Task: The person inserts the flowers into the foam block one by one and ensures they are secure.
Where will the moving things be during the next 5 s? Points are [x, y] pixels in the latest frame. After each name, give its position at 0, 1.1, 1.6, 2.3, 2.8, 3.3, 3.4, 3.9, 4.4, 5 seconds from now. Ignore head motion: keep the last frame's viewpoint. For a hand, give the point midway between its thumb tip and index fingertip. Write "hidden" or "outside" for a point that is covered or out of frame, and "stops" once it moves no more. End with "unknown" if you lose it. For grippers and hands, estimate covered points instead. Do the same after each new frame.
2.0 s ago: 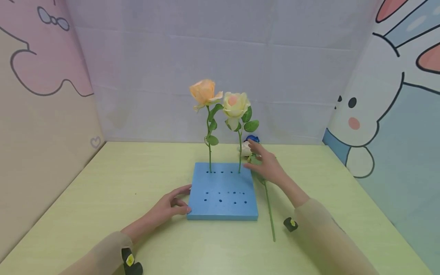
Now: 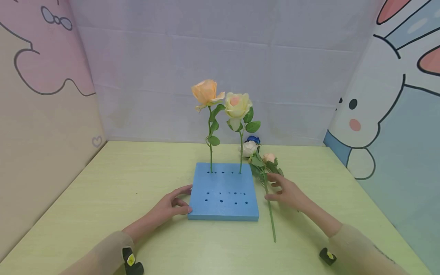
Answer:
right hand: [265, 185] [264, 190] [265, 192] [265, 195] [265, 198] [263, 204] [263, 203] [264, 208] [265, 212] [268, 214]

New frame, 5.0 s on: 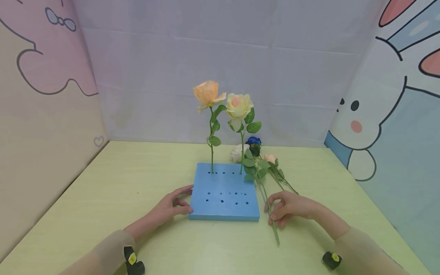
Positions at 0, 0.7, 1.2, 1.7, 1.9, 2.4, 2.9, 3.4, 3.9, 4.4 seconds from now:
large white rose: [258, 176] [277, 146] [293, 128] [280, 122] [270, 118] [245, 111] [223, 121] [209, 131] [205, 134] [200, 140]
right hand: [268, 214] [274, 193] [271, 181] [258, 175] [250, 172] [230, 166] [215, 171] [206, 178] [206, 179] [204, 184]

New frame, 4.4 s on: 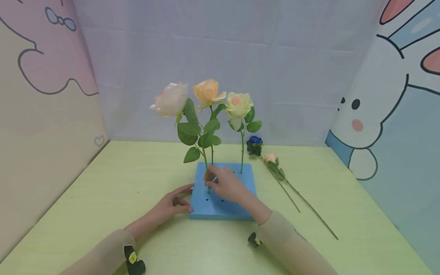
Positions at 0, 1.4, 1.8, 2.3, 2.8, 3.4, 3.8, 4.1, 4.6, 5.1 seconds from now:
right hand: [205, 183] [204, 184] [202, 183] [207, 175] [219, 170] [239, 164] [261, 163] [274, 167] [290, 178] [296, 190]

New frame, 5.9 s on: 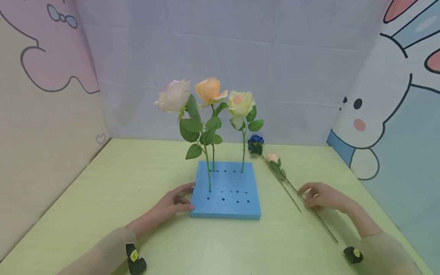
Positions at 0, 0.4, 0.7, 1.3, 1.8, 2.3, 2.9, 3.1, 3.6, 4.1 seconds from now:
small peach-pink rose with dark stem: [287, 179] [287, 179] [288, 179] [295, 166] [288, 159] [281, 147] [262, 139] [256, 137] [240, 135] [234, 133]
right hand: [300, 199] [298, 199] [302, 203] [304, 199] [293, 195] [279, 186] [261, 184] [255, 182] [239, 177] [233, 172]

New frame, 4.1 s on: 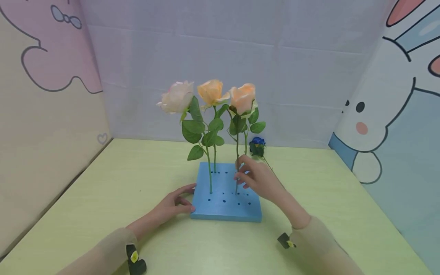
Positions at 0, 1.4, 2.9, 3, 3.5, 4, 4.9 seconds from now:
small peach-pink rose with dark stem: [238, 134] [225, 137] [223, 142] stops
right hand: [234, 174] [222, 172] [221, 179] [221, 180] [222, 181] [222, 181] [220, 178]

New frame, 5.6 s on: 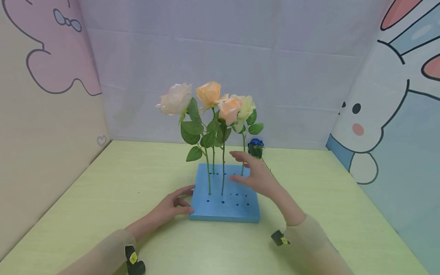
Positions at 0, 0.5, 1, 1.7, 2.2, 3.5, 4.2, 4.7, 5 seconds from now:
right hand: [228, 165] [239, 161] [255, 160] [271, 161] [275, 171] [275, 187] [275, 188] [275, 192] [276, 195]

